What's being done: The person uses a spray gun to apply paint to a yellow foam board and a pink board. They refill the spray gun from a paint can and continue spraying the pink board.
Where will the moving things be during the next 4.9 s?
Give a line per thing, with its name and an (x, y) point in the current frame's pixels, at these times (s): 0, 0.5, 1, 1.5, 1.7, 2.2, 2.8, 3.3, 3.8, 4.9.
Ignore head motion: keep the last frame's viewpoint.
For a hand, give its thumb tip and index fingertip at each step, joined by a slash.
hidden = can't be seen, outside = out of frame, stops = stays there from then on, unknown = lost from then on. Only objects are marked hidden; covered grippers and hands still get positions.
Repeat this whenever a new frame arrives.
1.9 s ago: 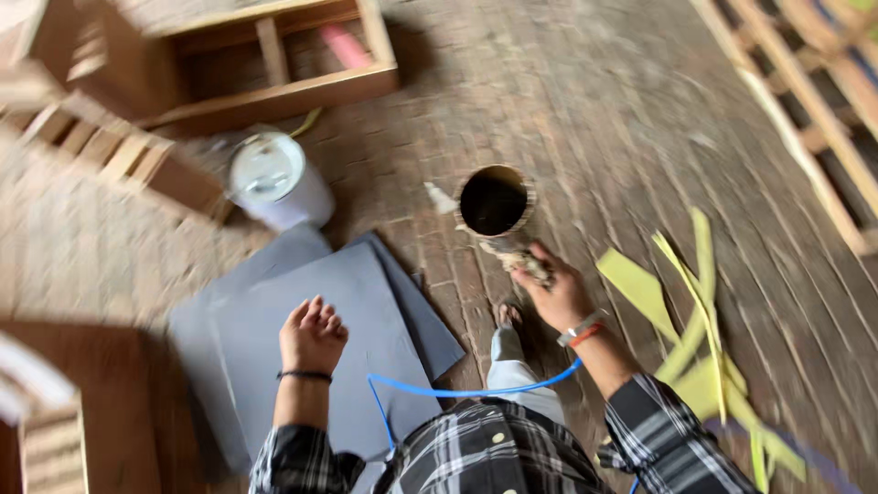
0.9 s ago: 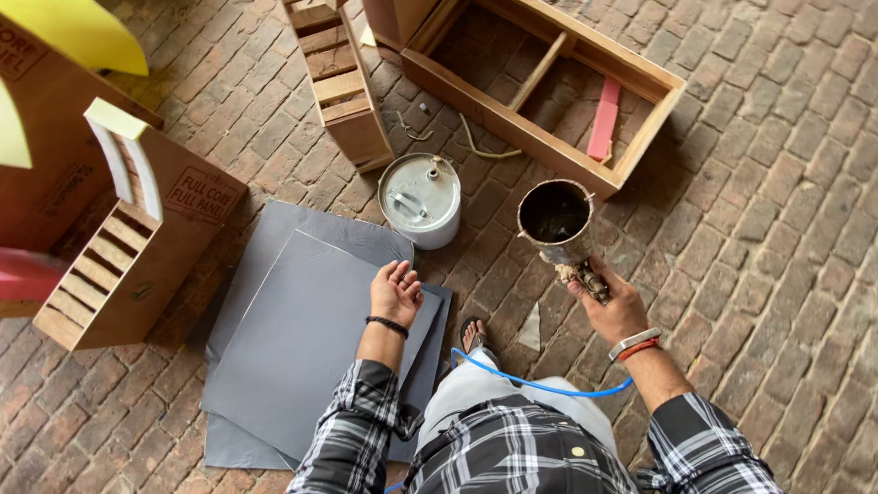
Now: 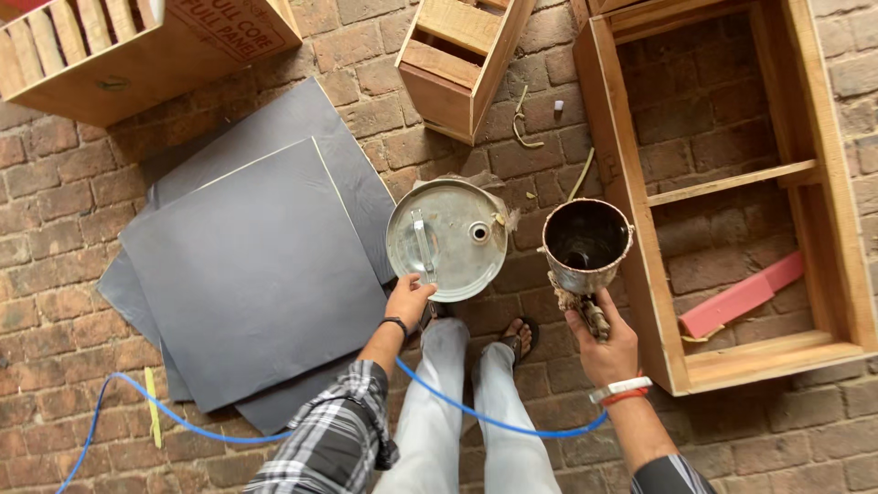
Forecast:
metal spray gun with cup: (584, 266) (574, 254) (605, 273) (660, 185) (637, 121) (616, 60) (591, 145) (600, 187) (579, 206) (576, 217)
large white paint can: (447, 242) (447, 253) (440, 276) (375, 157) (367, 35) outside (451, 17) (452, 65) (439, 90) (443, 99)
blue air hose: (494, 421) (490, 396) (399, 347) (457, 371) (496, 346) (565, 276) (509, 328) (547, 342) (549, 352) (534, 352)
left hand: (448, 272)/(422, 259) (452, 233)/(449, 234) (430, 238)/(426, 244) (350, 87)/(336, 95) outside outside (537, 17)/(510, 28) (552, 105)/(551, 138) (554, 165)/(544, 166) (558, 186)/(545, 186)
right hand: (560, 296)/(590, 259) (549, 287)/(579, 265) (570, 305)/(607, 291) (600, 221)/(653, 185) (590, 165)/(641, 117) (603, 108)/(637, 57) (578, 188)/(609, 135) (589, 216)/(613, 176) (572, 234)/(592, 200) (569, 246)/(588, 208)

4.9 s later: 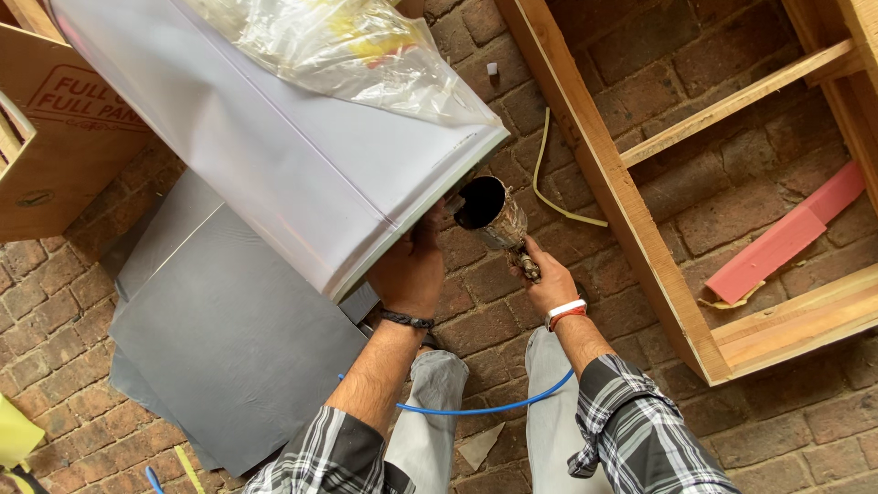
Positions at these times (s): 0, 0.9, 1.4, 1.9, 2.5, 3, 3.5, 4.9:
metal spray gun with cup: (498, 220) (502, 225) (498, 228) (495, 228) (490, 228) (467, 218) (426, 205) (713, 261)
large white paint can: (285, 123) (295, 131) (293, 132) (291, 135) (279, 128) (251, 120) (193, 126) (455, 245)
blue air hose: (473, 412) (476, 403) (476, 403) (474, 404) (470, 406) (448, 411) (375, 449) (523, 451)
left hand: (437, 204)/(432, 202) (441, 231)/(444, 236) (442, 225)/(447, 233) (442, 229)/(443, 228) (431, 215)/(426, 207) (379, 212)/(380, 195) (125, 137)/(154, 146) (423, 221)/(437, 226)
right hand: (497, 258)/(510, 204) (497, 259)/(514, 212) (493, 261)/(511, 212) (491, 259)/(510, 214) (490, 260)/(505, 206) (469, 254)/(485, 199) (432, 257)/(435, 190) (640, 311)/(659, 288)

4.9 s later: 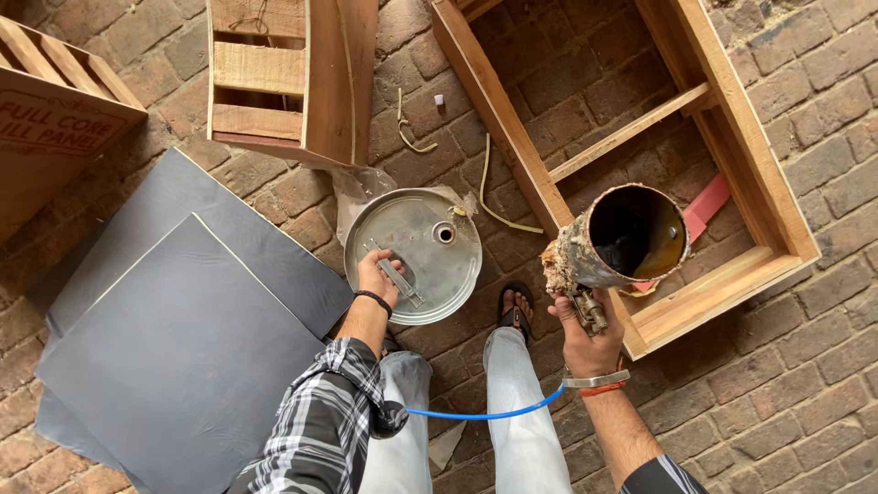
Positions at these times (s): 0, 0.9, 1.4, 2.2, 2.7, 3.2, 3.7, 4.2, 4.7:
metal spray gun with cup: (608, 251) (36, 162) outside outside outside outside outside hidden outside
large white paint can: (412, 254) (356, 255) (356, 255) hidden hidden hidden hidden hidden hidden
blue air hose: (480, 416) outside outside outside outside outside outside outside outside
left hand: (384, 233)/(396, 238) (321, 452)/(320, 440) outside outside outside outside outside outside outside
right hand: (561, 293)/(574, 275) (71, 312)/(72, 244) outside outside outside outside outside outside outside

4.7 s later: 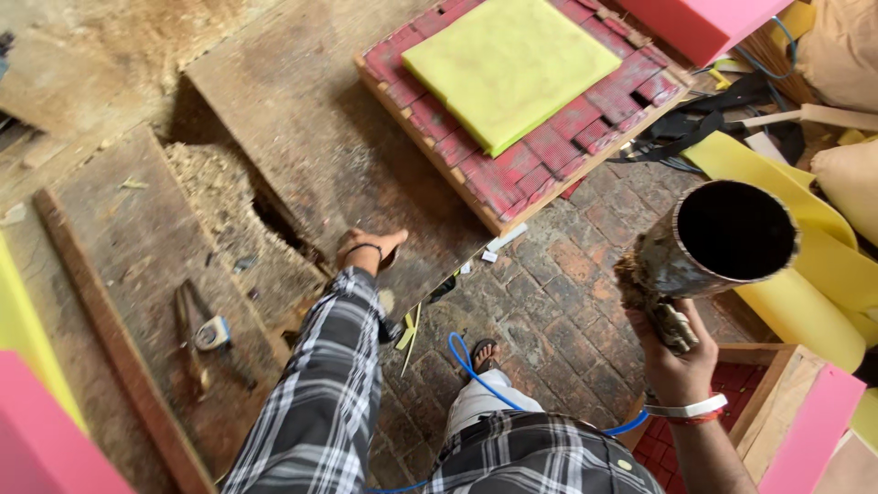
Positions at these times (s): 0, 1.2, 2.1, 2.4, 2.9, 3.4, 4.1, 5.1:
metal spray gun with cup: (697, 258) (790, 107) outside outside outside outside outside outside
blue air hose: (487, 387) (718, 205) (799, 42) (795, 40) (814, 18) (740, 42) (725, 90) (708, 121)
round metal spray cup lid: (388, 255) outside outside outside outside outside outside outside
left hand: (420, 229)/(355, 231) outside outside outside outside (803, 7)/(760, 31) (732, 82)/(716, 91) (723, 115)/(703, 119)
right hand: (634, 312)/(655, 286) (779, 146)/(785, 127) outside outside outside outside outside outside

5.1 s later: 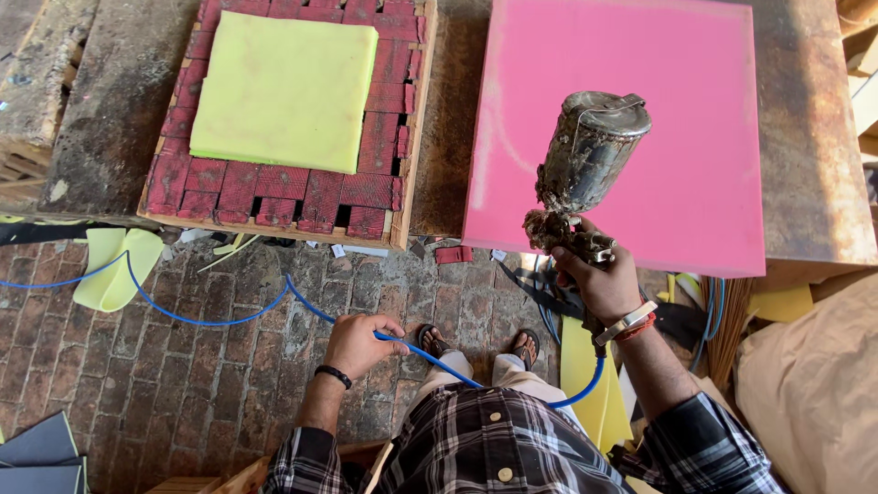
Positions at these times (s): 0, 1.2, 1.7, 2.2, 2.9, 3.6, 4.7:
metal spray gun with cup: (580, 174) (786, 280) outside outside outside (780, 240) (740, 138)
blue air hose: (398, 340) (512, 353) (566, 358) (554, 341) (560, 342) (513, 344) (437, 310)
round metal spray cup lid: (608, 114) (851, 235) outside outside outside (842, 181) (819, 69)
left hand: (413, 348)/(402, 334) (518, 360)/(510, 347) (576, 370)/(566, 356) (565, 347)/(554, 339) (574, 351)/(559, 336) (530, 356)/(519, 336) (452, 317)/(442, 304)
right hand: (559, 253)/(568, 220) (726, 335)/(744, 307) (832, 352)/(853, 326) (860, 254)/outside (844, 295)/(859, 271) (723, 317)/(732, 286) (662, 220)/(679, 193)

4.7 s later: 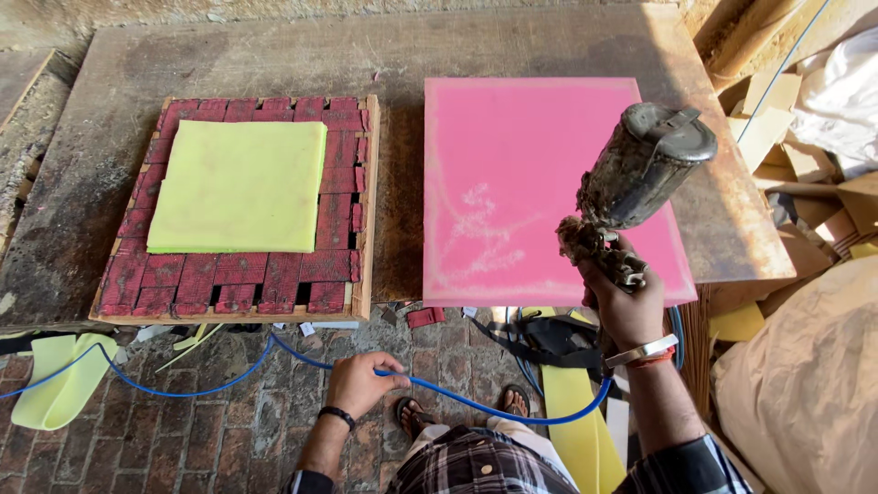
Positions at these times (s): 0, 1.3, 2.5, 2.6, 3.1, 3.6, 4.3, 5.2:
metal spray gun with cup: (628, 189) (644, 142) (702, 160) (695, 135) (769, 180) (765, 222) (771, 159) (697, 91)
blue air hose: (401, 376) (427, 358) (454, 363) (447, 362) (487, 352) (501, 349) (494, 342) (458, 349)
round metal spray cup lid: (669, 133) (688, 85) (749, 110) (745, 82) (819, 130) (814, 176) (817, 107) (742, 35)
left hand: (416, 381)/(405, 369) (444, 358)/(428, 350) (466, 362)/(451, 353) (461, 361)/(446, 354) (501, 357)/(485, 348) (512, 352)/(500, 341) (505, 347)/(487, 322) (470, 342)/(449, 327)
right hand: (584, 264)/(594, 238) (609, 214)/(622, 185) (655, 228)/(661, 206) (650, 207)/(657, 182) (712, 242)/(723, 223) (719, 283)/(723, 262) (721, 222)/(727, 210) (650, 157)/(652, 149)

